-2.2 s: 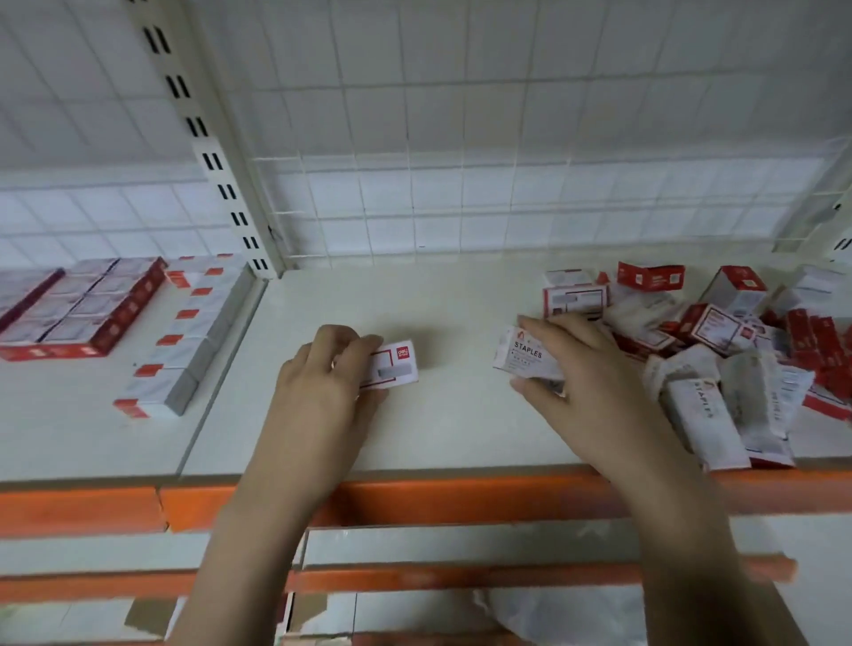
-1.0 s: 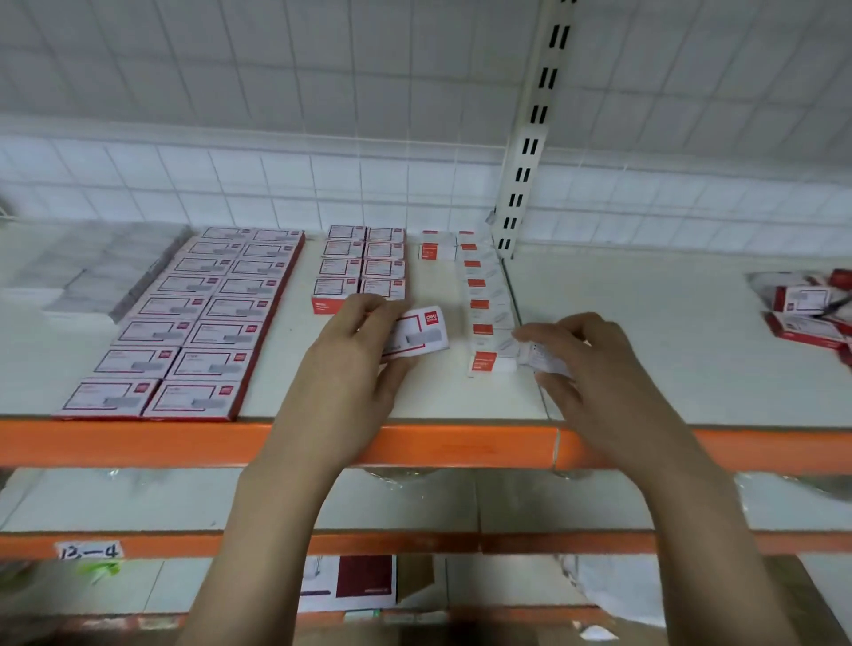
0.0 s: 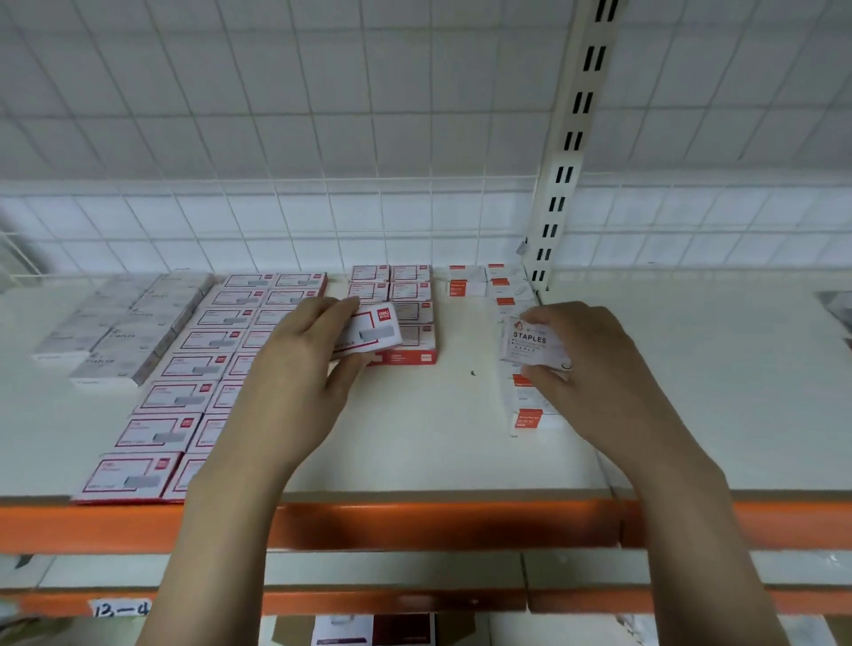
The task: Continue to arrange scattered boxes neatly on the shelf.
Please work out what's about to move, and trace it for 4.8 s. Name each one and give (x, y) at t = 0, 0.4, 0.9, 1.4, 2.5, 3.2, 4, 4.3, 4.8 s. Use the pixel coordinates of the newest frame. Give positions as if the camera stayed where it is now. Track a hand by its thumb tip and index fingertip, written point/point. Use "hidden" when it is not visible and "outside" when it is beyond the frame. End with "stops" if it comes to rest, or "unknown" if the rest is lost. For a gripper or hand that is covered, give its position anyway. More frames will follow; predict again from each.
red and white staple box: (369, 329) (233, 313) (157, 333) (232, 289) (247, 276) stops
white STAPLES box: (535, 342) (340, 320) (226, 335) (235, 327) (258, 310) (185, 344) outside outside (4, 372)
left hand: (358, 356)/(352, 302) (197, 339)/(210, 292) (113, 352)/(135, 311) (209, 301)/(223, 267) (261, 302)/(252, 282) (140, 329)/(145, 305) outside outside outside
right hand: (532, 364)/(520, 315) (351, 348)/(345, 298) (242, 358)/(239, 307) (251, 353)/(246, 300) (263, 333)/(270, 284) (198, 364)/(194, 311) outside (23, 424)/outside (47, 384)/(32, 367)

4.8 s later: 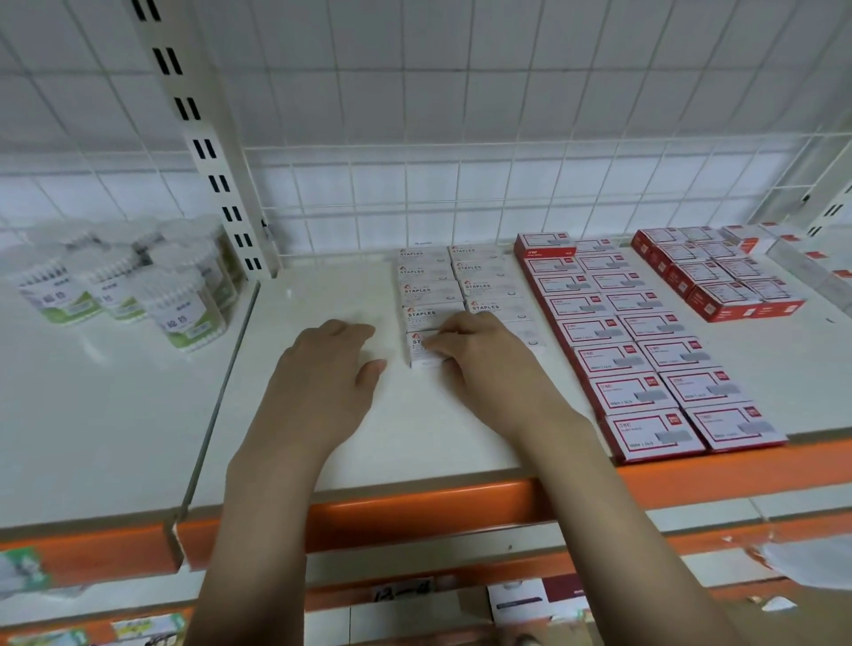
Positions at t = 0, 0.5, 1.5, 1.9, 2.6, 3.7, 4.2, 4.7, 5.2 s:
white STAPLES box: (429, 348) (466, 340) stops
left hand: (379, 351)/(372, 315) (481, 334)/(470, 297) outside outside outside outside outside outside outside
right hand: (459, 358)/(423, 343) (542, 354)/(528, 324) outside outside outside outside outside outside outside

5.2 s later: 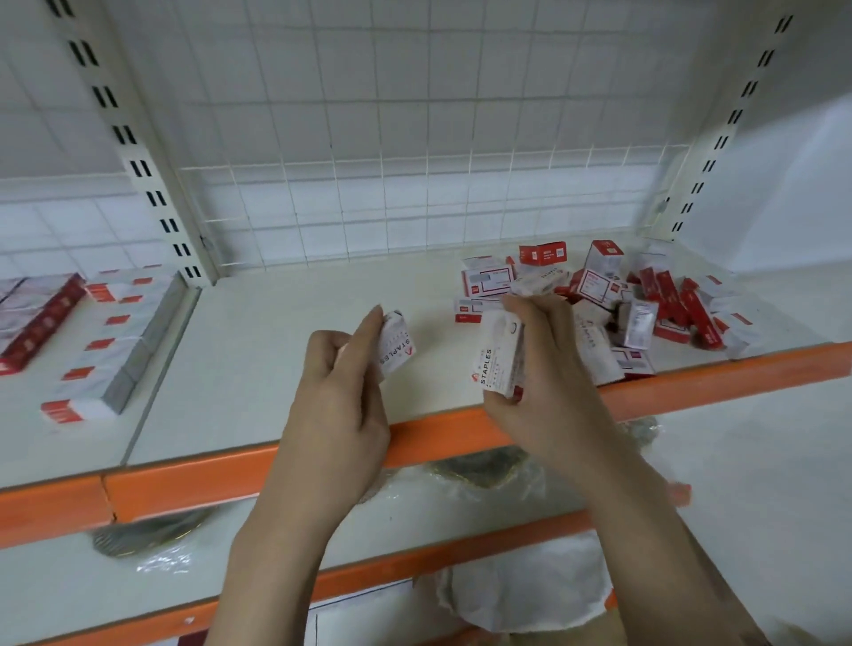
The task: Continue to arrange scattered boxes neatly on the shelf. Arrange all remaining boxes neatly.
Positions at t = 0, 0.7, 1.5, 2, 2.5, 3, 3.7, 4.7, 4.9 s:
white STAPLES box: (394, 342) (38, 359) outside outside outside outside outside outside outside
white STAPLES box: (498, 352) (182, 355) (54, 368) (51, 357) (77, 343) outside outside outside outside
left hand: (374, 370)/(380, 302) (62, 390)/(62, 330) outside outside outside outside outside outside outside
right hand: (489, 388)/(497, 300) (183, 392)/(194, 315) (49, 408)/(79, 317) (32, 392)/(64, 330) (114, 377)/(82, 313) (52, 341)/(2, 296) outside outside outside

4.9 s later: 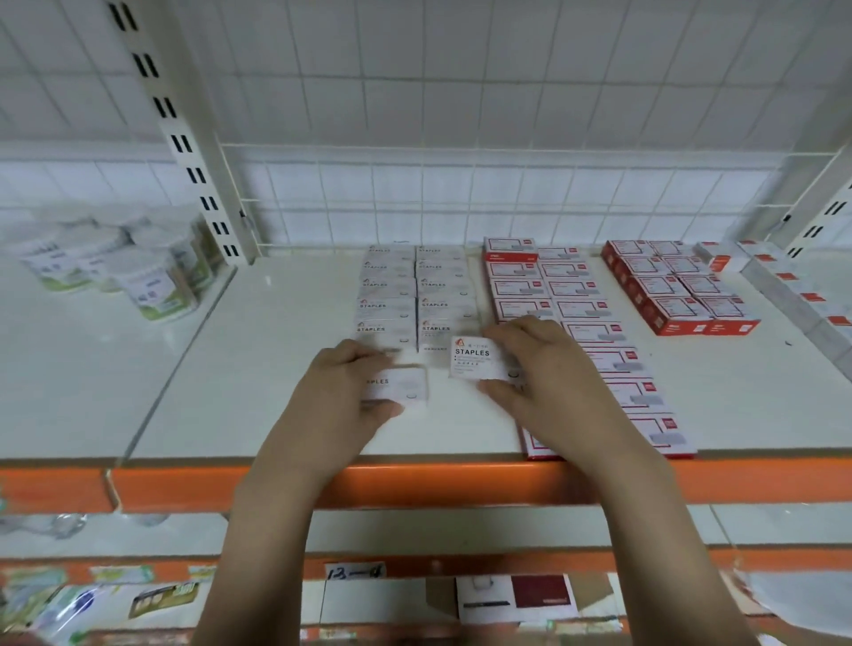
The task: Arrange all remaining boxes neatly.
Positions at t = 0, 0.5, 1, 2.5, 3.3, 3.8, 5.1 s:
white STAPLES box: (395, 385) (391, 370) (384, 359) (404, 364) stops
white STAPLES box: (481, 358) (473, 383) (459, 382) (444, 363) stops
left hand: (396, 400)/(394, 349) (379, 402)/(380, 369) (368, 385)/(366, 344) (810, 392)/(807, 346) outside outside outside
right hand: (484, 387)/(481, 333) (475, 409)/(470, 355) (462, 404)/(453, 350) outside outside outside outside

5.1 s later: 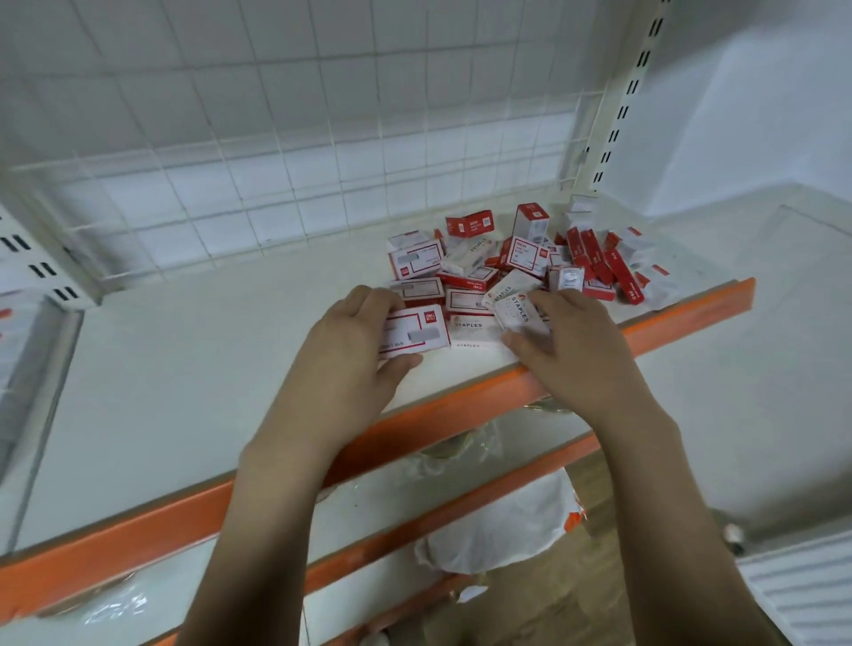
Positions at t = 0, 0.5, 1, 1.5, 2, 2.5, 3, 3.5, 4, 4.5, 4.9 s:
red and white staple box: (413, 330) (375, 391) (297, 409) outside outside outside outside outside outside outside outside
white STAPLES box: (522, 317) (516, 317) (438, 349) (60, 446) outside outside outside outside outside outside outside
left hand: (413, 356)/(400, 307) (372, 420)/(364, 370) (288, 444)/(276, 388) outside outside outside outside outside outside outside outside
right hand: (502, 328)/(525, 287) (505, 341)/(535, 295) (444, 373)/(442, 314) (83, 479)/(37, 417) outside outside outside outside outside outside outside

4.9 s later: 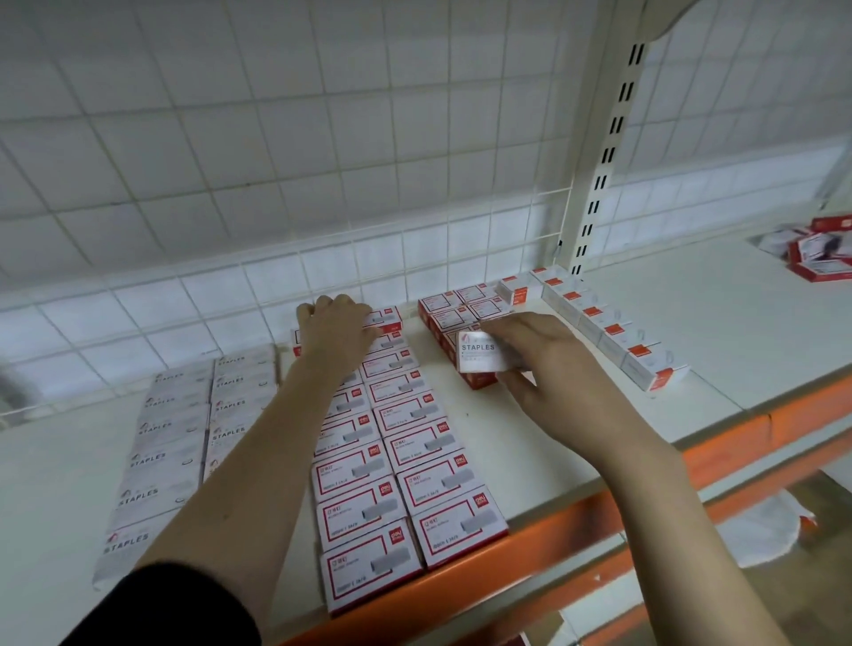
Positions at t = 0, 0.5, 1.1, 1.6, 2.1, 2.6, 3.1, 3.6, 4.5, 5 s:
white STAPLES box: (485, 350) (479, 346) (287, 447) (225, 581) (219, 568) (240, 558) (240, 558) hidden hidden hidden
left hand: (376, 319)/(367, 305) (378, 325)/(368, 299) (167, 504)/(180, 465) (139, 574)/(156, 537) (152, 582)/(158, 548) (196, 544)/(193, 515) (531, 437)/(511, 403) outside/(848, 353) outside/(848, 258) outside/(825, 264)
right hand: (506, 372)/(479, 329) (498, 367)/(473, 323) (309, 469)/(278, 412) (249, 594)/(216, 545) (252, 589)/(233, 552) (259, 571)/(261, 502) (619, 448)/(605, 407) outside outside outside

